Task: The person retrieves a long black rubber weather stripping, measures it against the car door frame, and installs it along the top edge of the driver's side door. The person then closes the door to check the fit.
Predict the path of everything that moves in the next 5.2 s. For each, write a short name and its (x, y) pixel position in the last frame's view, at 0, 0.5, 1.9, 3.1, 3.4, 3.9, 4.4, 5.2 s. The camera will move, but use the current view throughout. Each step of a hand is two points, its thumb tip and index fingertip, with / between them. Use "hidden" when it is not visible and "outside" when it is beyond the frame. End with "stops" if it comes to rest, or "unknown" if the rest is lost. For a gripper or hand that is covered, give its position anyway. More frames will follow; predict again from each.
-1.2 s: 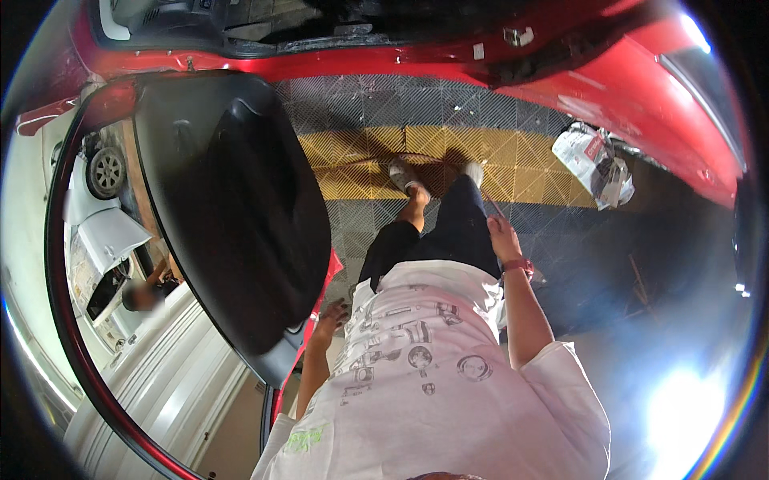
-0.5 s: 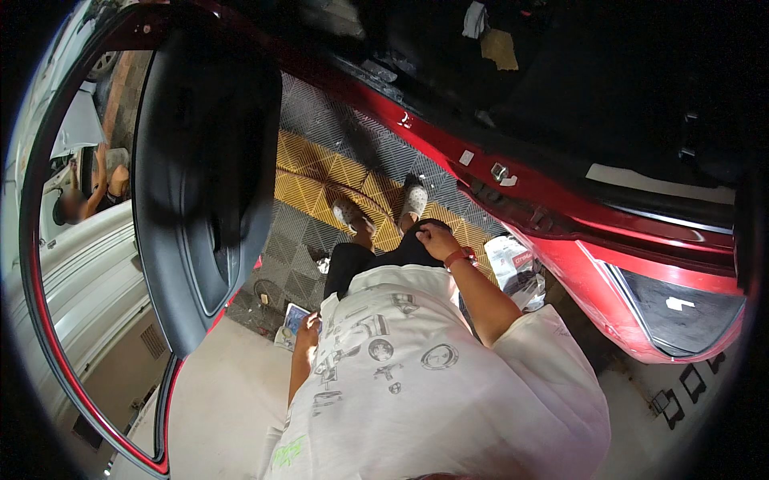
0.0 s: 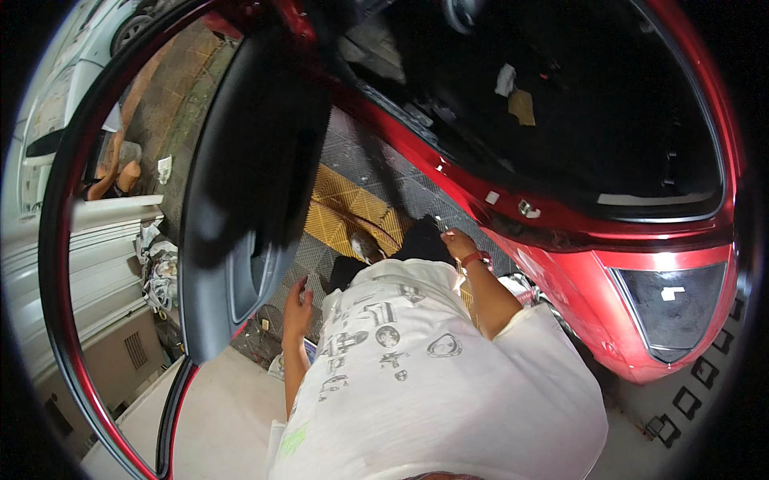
red rear car door: hidden hidden hidden (609, 283) (609, 283) (613, 289) (616, 285) (604, 302)
red front car door with black inner panel: (198, 222) (207, 182) (216, 153) (190, 196) stops
long dark red air hose: (367, 224) (351, 218) (415, 272) (446, 332) stops
left hand: (310, 290)/(304, 277) (203, 170)/(176, 156) (218, 164)/(186, 143) (577, 378)/(576, 373) (598, 353)/(597, 348) (609, 336)/(608, 329) (607, 330)/(605, 328) (581, 349)/(576, 339)
right hand: (440, 235)/(445, 236) (446, 219)/(452, 220) (415, 340)/(415, 339) (487, 416)/(488, 413) (498, 425)/(498, 423) (533, 420)/(532, 418) (539, 425)/(537, 426) (550, 429)/(548, 430)

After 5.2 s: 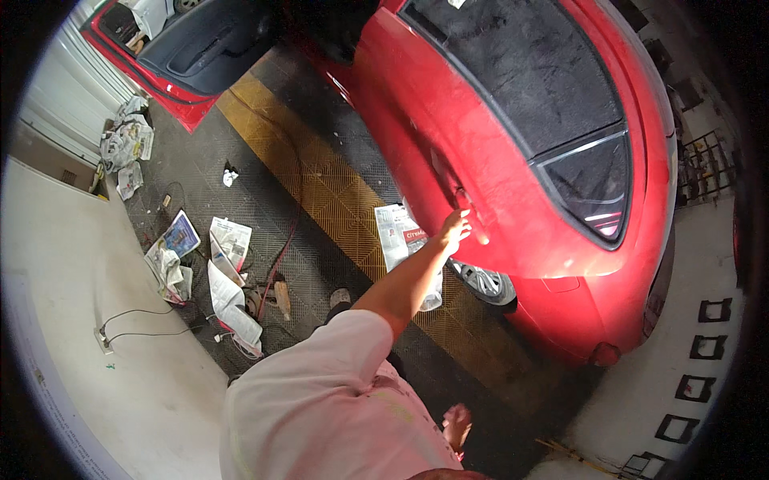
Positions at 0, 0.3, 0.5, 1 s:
red rear car door: (487, 150) (481, 156) (485, 158) (470, 202)
left hand: (468, 208)/(464, 210) (434, 207)/(433, 216) (419, 201)/(417, 211) (311, 204)/(319, 199)
right hand: (455, 409)/(451, 410) (586, 357)/(589, 329) (598, 316)/(590, 290) (499, 388)/(483, 348)

